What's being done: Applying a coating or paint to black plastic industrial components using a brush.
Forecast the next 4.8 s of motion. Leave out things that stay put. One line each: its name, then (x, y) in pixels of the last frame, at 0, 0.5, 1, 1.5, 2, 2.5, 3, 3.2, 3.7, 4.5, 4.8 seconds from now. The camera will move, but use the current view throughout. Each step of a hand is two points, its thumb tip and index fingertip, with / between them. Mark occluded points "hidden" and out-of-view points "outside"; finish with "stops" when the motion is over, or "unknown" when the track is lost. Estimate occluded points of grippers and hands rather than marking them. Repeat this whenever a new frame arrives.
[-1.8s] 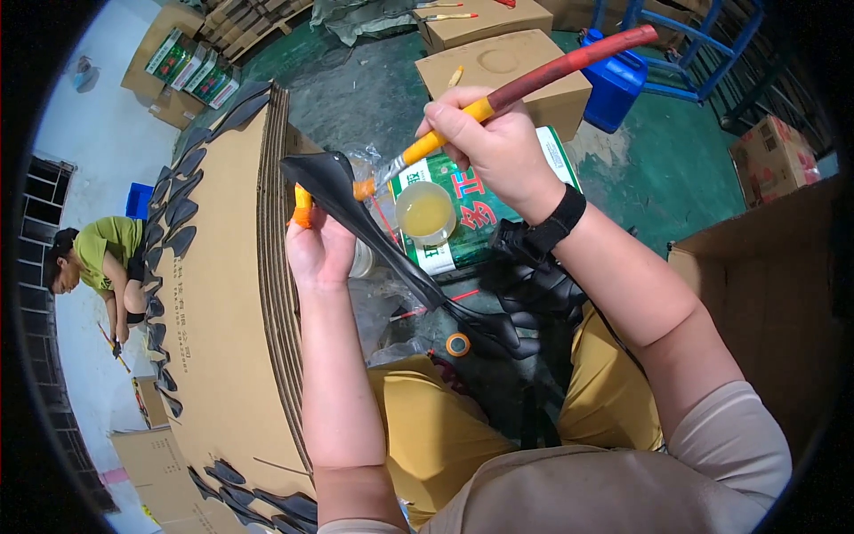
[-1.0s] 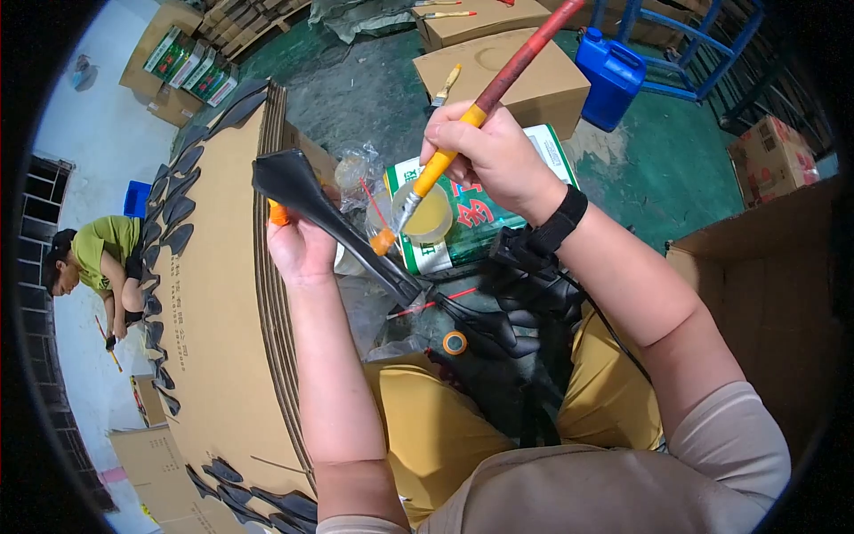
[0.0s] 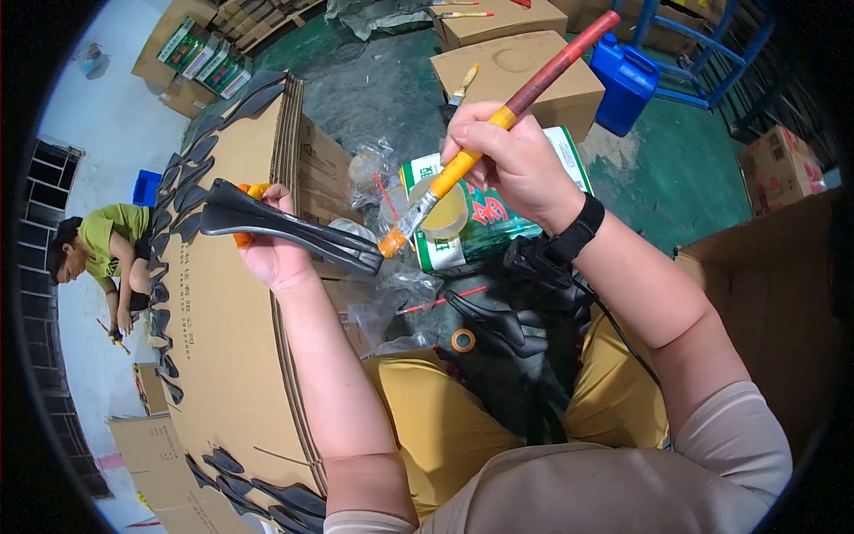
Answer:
paintbrush with red and yellow handle: (496, 124) (507, 126) (508, 121) (479, 134) (481, 129) (546, 76) (546, 85) (547, 87) (531, 86) (532, 96) (538, 95)
black V-shaped plastic piece: (280, 226) (283, 207) (285, 211) (285, 191) (302, 174) (351, 163) (355, 160) (348, 159) (333, 157) (305, 169) (297, 169)
left hand: (227, 216)/(229, 194) (236, 225)/(245, 206) (238, 223)/(248, 208) (234, 223)/(239, 202) (290, 207)/(265, 179) (344, 187)/(313, 158) (356, 183)/(328, 158) (346, 185)/(316, 160) (284, 207)/(288, 182) (261, 229)/(263, 197) (251, 230)/(257, 192)
right hand: (458, 129)/(459, 153) (482, 130)/(458, 141) (485, 114)/(468, 128) (445, 157)/(453, 163) (456, 160)/(459, 162) (504, 75)/(490, 96) (488, 88)/(477, 106) (489, 92)/(479, 109) (504, 74)/(487, 94) (499, 89)/(484, 101) (513, 82)/(493, 94)

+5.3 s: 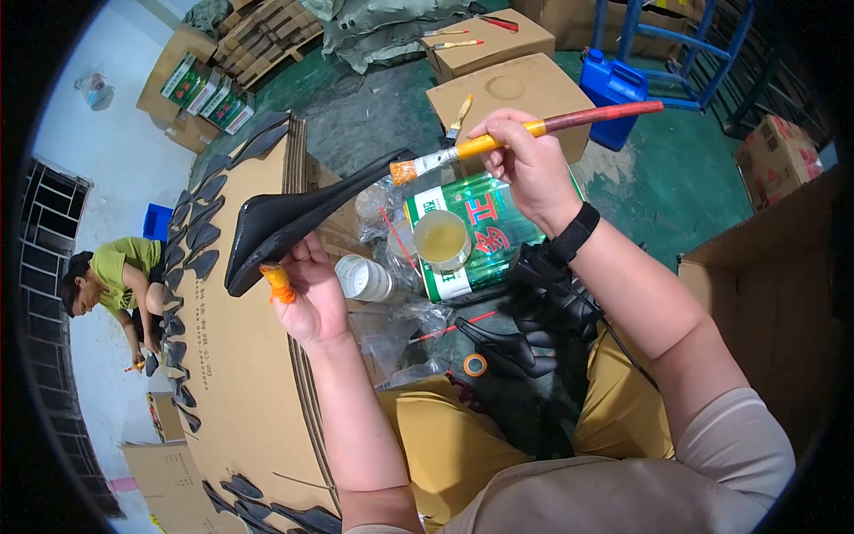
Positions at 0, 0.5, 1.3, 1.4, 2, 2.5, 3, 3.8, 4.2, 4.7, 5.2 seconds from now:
paintbrush with red and yellow handle: (527, 129) (530, 128) (525, 163) (530, 170) (548, 148) (533, 174) (427, 221) (416, 250) (413, 258) (484, 148) (453, 177)
black V-shaped plastic piece: (300, 216) (292, 222) (287, 230) (287, 231) (292, 229) (287, 233) (379, 202) (386, 279) (372, 296) (292, 268) (338, 238)
left hand: (261, 269)/(266, 239) (249, 271)/(256, 252) (255, 274)/(261, 255) (254, 276)/(260, 256) (255, 274)/(262, 253) (278, 261)/(254, 253) (408, 212)/(352, 202) (365, 294)/(292, 244) (373, 302)/(308, 236) (274, 298)/(242, 278) (321, 268)/(298, 251)
right hand: (492, 123)/(478, 137) (499, 120)/(483, 133) (459, 153)/(446, 163) (464, 159)/(451, 166) (482, 145)/(472, 161) (477, 163)/(456, 161) (380, 232)/(417, 195) (394, 263)/(401, 221) (386, 280)/(390, 237) (440, 169)/(447, 185) (434, 215)/(441, 208)

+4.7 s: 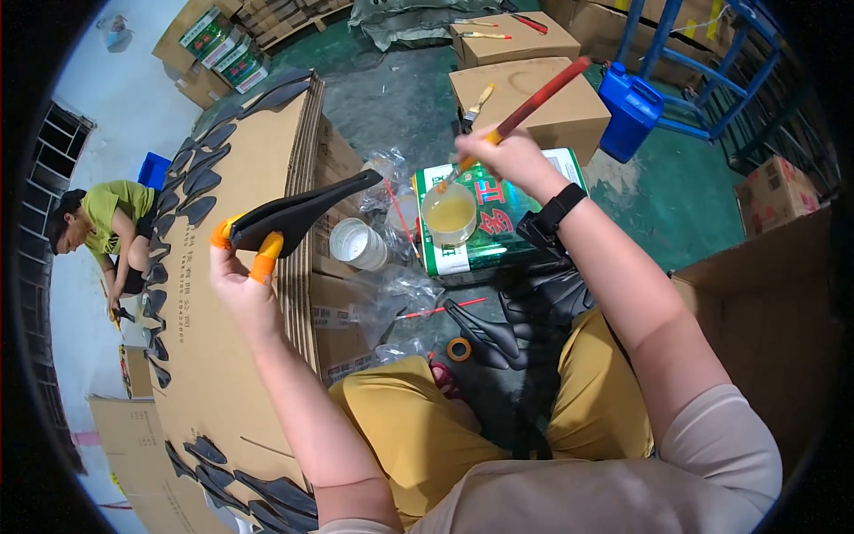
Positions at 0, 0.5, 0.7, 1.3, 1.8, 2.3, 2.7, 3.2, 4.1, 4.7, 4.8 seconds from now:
paintbrush with red and yellow handle: (504, 128) (468, 153) (490, 140) (529, 97) (532, 101) (536, 95) (566, 96) (537, 101) (476, 152) (519, 116) (515, 130)
black V-shaped plastic piece: (296, 214) (349, 190) (361, 189) (418, 177) (428, 173) (397, 181) (374, 187) (367, 194) (322, 198) (359, 193) (362, 192)
left hand: (272, 242)/(242, 218) (327, 218)/(307, 196) (341, 215)/(323, 193) (388, 201)/(375, 178) (390, 203)/(375, 178) (377, 204)/(358, 176) (345, 213)/(318, 188) (341, 220)/(314, 198) (275, 226)/(265, 199) (313, 207)/(308, 187) (313, 206)/(311, 184)
right hand: (459, 140)/(462, 159) (443, 187)/(451, 182) (463, 162)/(468, 165) (491, 93)/(477, 114) (487, 101)/(477, 122) (498, 94)/(486, 112) (521, 100)/(520, 113) (488, 105)/(481, 126) (445, 185)/(457, 184) (465, 120)/(462, 141) (453, 136)/(451, 153)

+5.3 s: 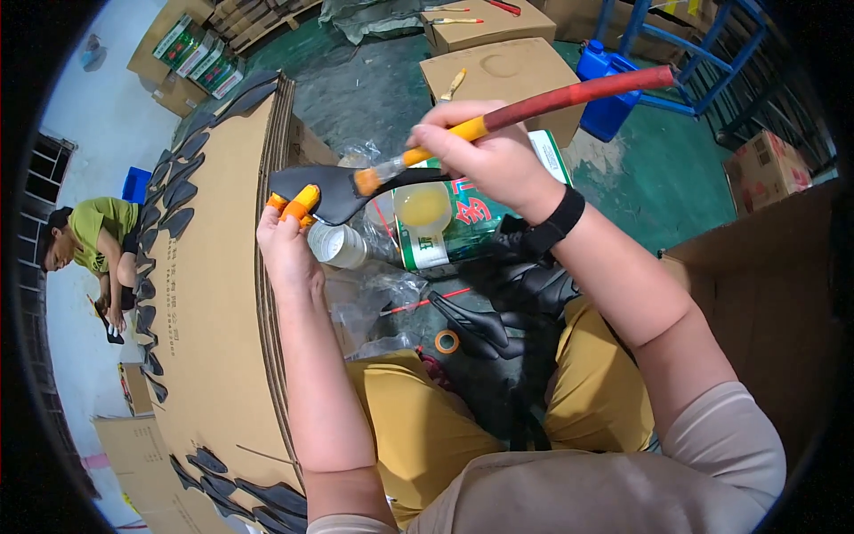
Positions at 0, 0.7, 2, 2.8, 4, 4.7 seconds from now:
paintbrush with red and yellow handle: (494, 120) (550, 91) (539, 86) (466, 115) (512, 69) (500, 82)
black V-shaped plastic piece: (340, 191) (312, 196) (309, 231) (321, 216) (388, 234) (384, 246)
left hand: (296, 210)/(292, 182) (258, 221)/(248, 197) (218, 293)/(204, 239) (314, 265)/(301, 259) (366, 294)/(376, 290) (366, 298)/(363, 294)
right hand: (425, 133)/(420, 144) (500, 100)/(494, 117) (496, 97)/(489, 116) (438, 143)/(445, 150) (481, 74)/(470, 93) (464, 102)/(456, 123)

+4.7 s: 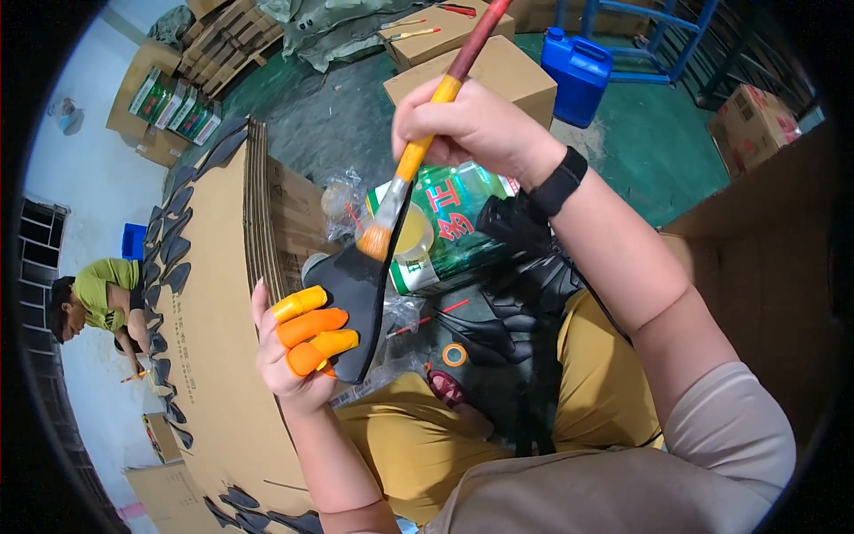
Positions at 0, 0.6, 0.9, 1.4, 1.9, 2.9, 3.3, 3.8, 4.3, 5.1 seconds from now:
paintbrush with red and yellow handle: (438, 107) (440, 102) (521, 60) (636, 124) (501, 153) (586, 154) (518, 177) (518, 187) (588, 139) (587, 230)
black V-shaped plastic piece: (358, 287) (357, 279) (334, 259) (348, 172) (442, 133) (520, 182) (475, 207) (485, 205) stops
left hand: (349, 338)/(345, 335) (347, 326)/(340, 331) (304, 310)/(281, 294) (321, 222)/(296, 209) (395, 174)/(380, 170) (397, 243)/(373, 205) (451, 304)/(450, 278) (458, 273)/(462, 258) (462, 269)/(461, 262) (452, 270)/(460, 257)
right hand: (404, 136)/(403, 158) (401, 138)/(404, 161) (487, 69)/(483, 81) (596, 83)/(580, 96) (471, 161)/(495, 148) (562, 166)/(576, 150) (508, 195)/(518, 176) (515, 193)/(518, 173) (551, 130)/(547, 141) (564, 243)/(562, 241)

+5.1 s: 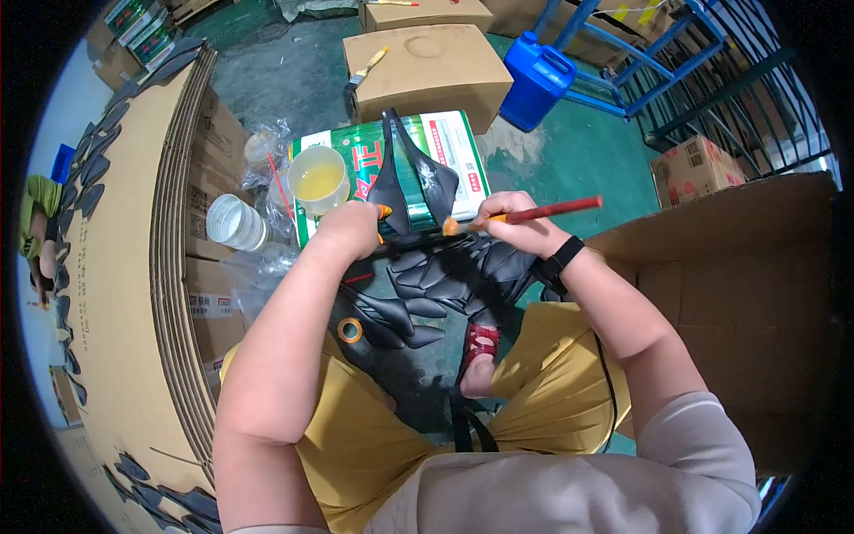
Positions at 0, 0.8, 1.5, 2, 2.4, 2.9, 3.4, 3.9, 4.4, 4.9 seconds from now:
paintbrush with red and yellow handle: (514, 216) (497, 185) (505, 205) (506, 211) (508, 186) (509, 196) (511, 187) (499, 188) (516, 197) (499, 155)
left hand: (364, 233)/(374, 222) (369, 227)/(380, 216) (375, 234)/(383, 212) (374, 235)/(379, 211) (372, 232)/(376, 210) (373, 229)/(380, 207) (372, 239)/(378, 216) (368, 238)/(375, 218) (366, 236)/(375, 214) (346, 253)/(357, 232)
right hand: (487, 224)/(485, 223) (466, 183)/(465, 182) (482, 203)/(477, 193) (487, 213)/(480, 205) (483, 193)/(475, 187) (483, 204)/(475, 199) (491, 189)/(481, 185) (481, 189)/(473, 181) (493, 203)/(486, 199) (476, 150)/(468, 162)

